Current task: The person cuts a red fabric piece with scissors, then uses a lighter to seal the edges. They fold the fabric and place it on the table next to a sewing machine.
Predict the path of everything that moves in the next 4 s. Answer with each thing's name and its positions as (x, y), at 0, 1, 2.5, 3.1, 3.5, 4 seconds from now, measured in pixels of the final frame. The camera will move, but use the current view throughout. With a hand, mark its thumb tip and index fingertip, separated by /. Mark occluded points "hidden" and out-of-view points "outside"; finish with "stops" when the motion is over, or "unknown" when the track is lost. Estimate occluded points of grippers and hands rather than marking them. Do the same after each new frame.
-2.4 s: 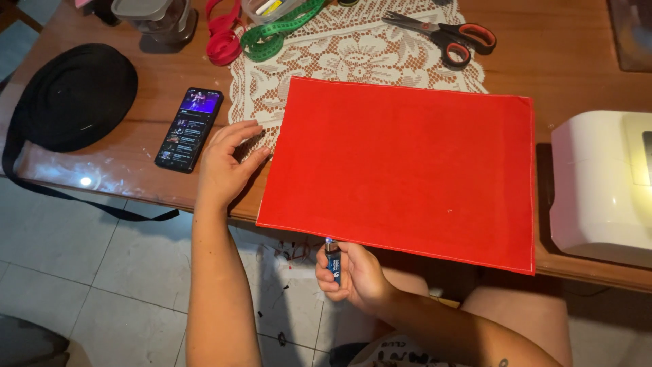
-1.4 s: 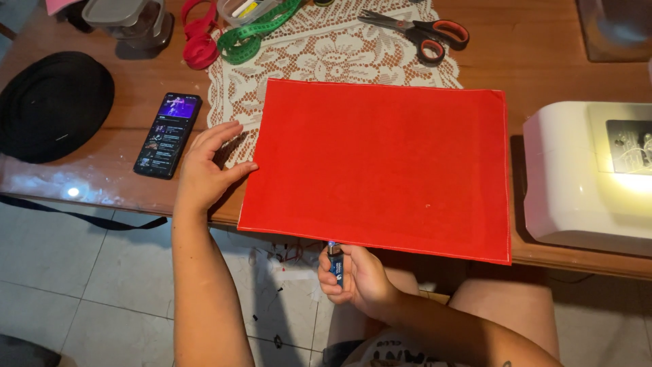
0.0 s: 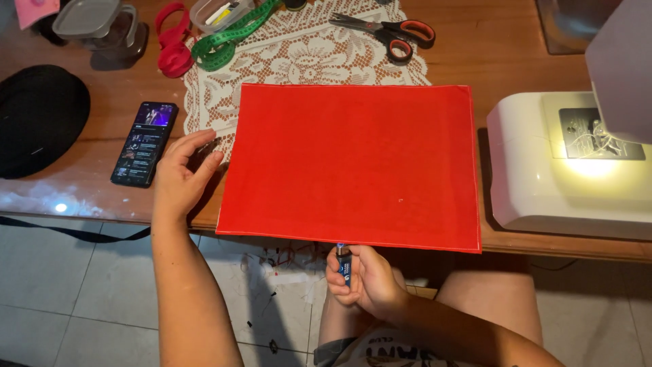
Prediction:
blue lighter: (344, 265) (365, 266) (391, 269) (406, 270) (414, 271) (431, 271)
left hand: (218, 153)/(215, 136) (215, 153)/(213, 137) (230, 175)/(217, 136) stops
right hand: (345, 250)/(338, 270) (366, 253)/(358, 272) (397, 255)/(384, 276) (411, 256)/(399, 276) (420, 259)/(407, 275) (438, 260)/(422, 276)

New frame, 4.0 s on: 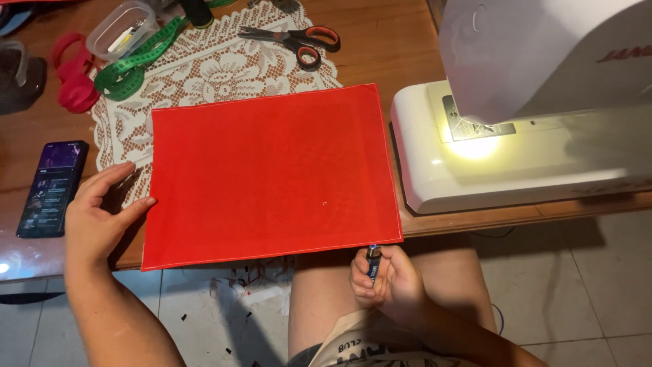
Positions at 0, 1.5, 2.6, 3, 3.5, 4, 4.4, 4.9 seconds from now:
red rectangular fabric piece: (269, 175) (269, 175) (269, 175) (269, 175) (269, 178) (266, 175) (260, 171) (255, 166)
blue lighter: (374, 263) (385, 262) (349, 267) (335, 268) (318, 297) (346, 307) (349, 294) (349, 286)
left hand: (152, 201)/(131, 169) (151, 201)/(132, 170) (144, 192)/(134, 169) (143, 190)/(136, 170) (271, 187)/(242, 151) (282, 163)/(267, 122) (276, 183)/(287, 135) (253, 161)/(252, 112)
right hand: (379, 251)/(366, 270) (391, 251)/(378, 270) (353, 254)/(341, 272) (338, 256)/(328, 274) (313, 277)/(312, 305) (336, 298)/(335, 309) (337, 283)/(341, 296) (345, 267)/(341, 295)

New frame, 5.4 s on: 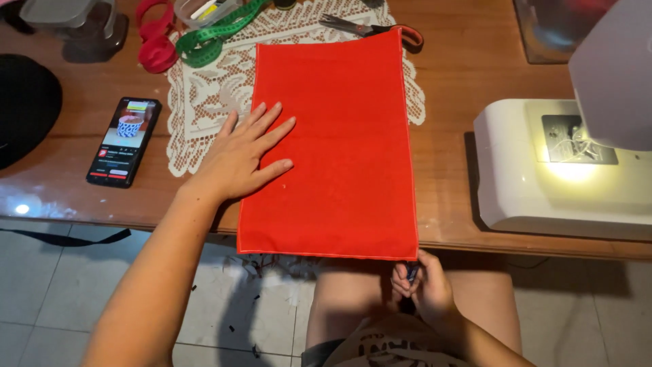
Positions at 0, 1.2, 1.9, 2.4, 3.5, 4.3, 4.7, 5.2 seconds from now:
blue lighter: (412, 270) (263, 261) (272, 260) (278, 262) (295, 263) (311, 265) (318, 264) (327, 264)
left hand: (289, 162)/(293, 119) (238, 114)/(240, 112) (239, 113)/(241, 112) (237, 113)/(239, 112) (234, 115)/(235, 115) stops
right hand: (417, 254)/(404, 277) (259, 246)/(261, 272) (267, 245)/(270, 270) (272, 245)/(274, 271) (290, 245)/(290, 272) (308, 248)/(306, 274) (314, 249)/(314, 275) (325, 251)/(325, 275)

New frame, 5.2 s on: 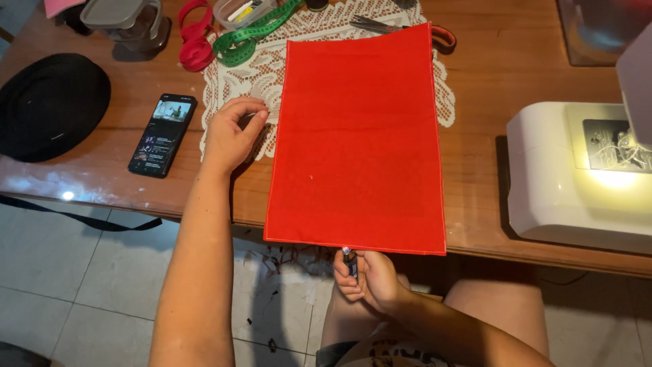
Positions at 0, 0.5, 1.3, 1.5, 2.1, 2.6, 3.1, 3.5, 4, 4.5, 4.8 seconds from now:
blue lighter: (350, 263) (358, 263) (373, 265) (378, 265) (390, 266) (400, 267) (410, 268) (418, 269) (426, 269) (441, 265) (446, 263)
left hand: (264, 113)/(266, 111) (265, 114)/(266, 112) (263, 114)/(265, 113) (263, 114)/(265, 113) (263, 115)/(264, 112) (262, 116)/(264, 112) (262, 116)/(263, 113) (262, 116)/(262, 113) (261, 116)/(262, 113) (245, 113)/(245, 105) (169, 132)/(165, 114)
right hand: (349, 250)/(347, 274) (356, 249)/(355, 274) (375, 251)/(369, 275) (377, 252)/(373, 275) (389, 253)/(386, 278) (399, 254)/(395, 279) (412, 251)/(406, 281) (421, 257)/(415, 282) (427, 260)/(423, 283) (450, 254)/(436, 278) (457, 257)/(441, 272)

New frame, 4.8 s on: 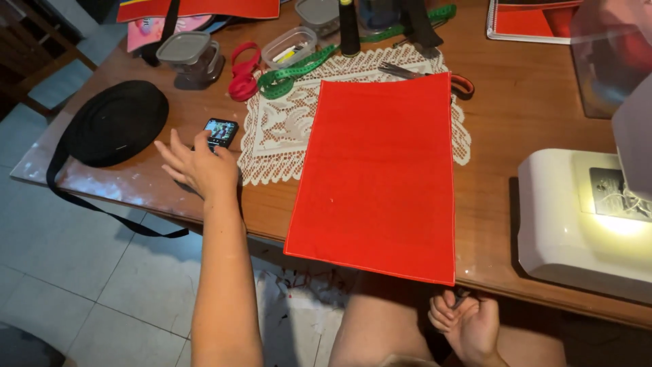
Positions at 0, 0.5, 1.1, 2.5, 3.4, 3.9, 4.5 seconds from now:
red rectangular fabric piece: (379, 172) (379, 172) (380, 183) (389, 205) (393, 207) stops
blue lighter: (459, 300) (458, 299) (464, 306) (468, 313) (319, 277) (280, 267) (280, 269)
left hand: (213, 151)/(212, 136) (243, 141)/(226, 138) (376, 231)/(383, 199) (378, 222)/(405, 180) (303, 145)/(307, 127) (310, 149)/(309, 131) (311, 149)/(310, 135)
right hand: (471, 294)/(454, 308) (470, 292)/(454, 305) (479, 298)/(457, 314) (487, 300)/(459, 319) (310, 255)/(314, 284) (279, 247)/(274, 275) (284, 241)/(273, 273)

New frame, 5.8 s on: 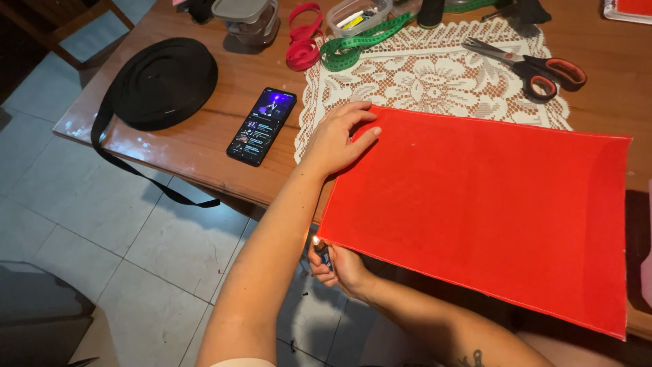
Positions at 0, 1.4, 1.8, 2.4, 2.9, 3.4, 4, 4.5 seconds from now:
blue lighter: (323, 254) (340, 260) (345, 261) (353, 264) (361, 268) (366, 270) (375, 273) (381, 275)
right hand: (324, 233)/(315, 260) (338, 243)/(336, 268) (344, 243)/(341, 270) (352, 247)/(349, 273) (360, 249)/(356, 276) (366, 252)/(361, 278) (375, 255)/(371, 281) (382, 257)/(377, 284)

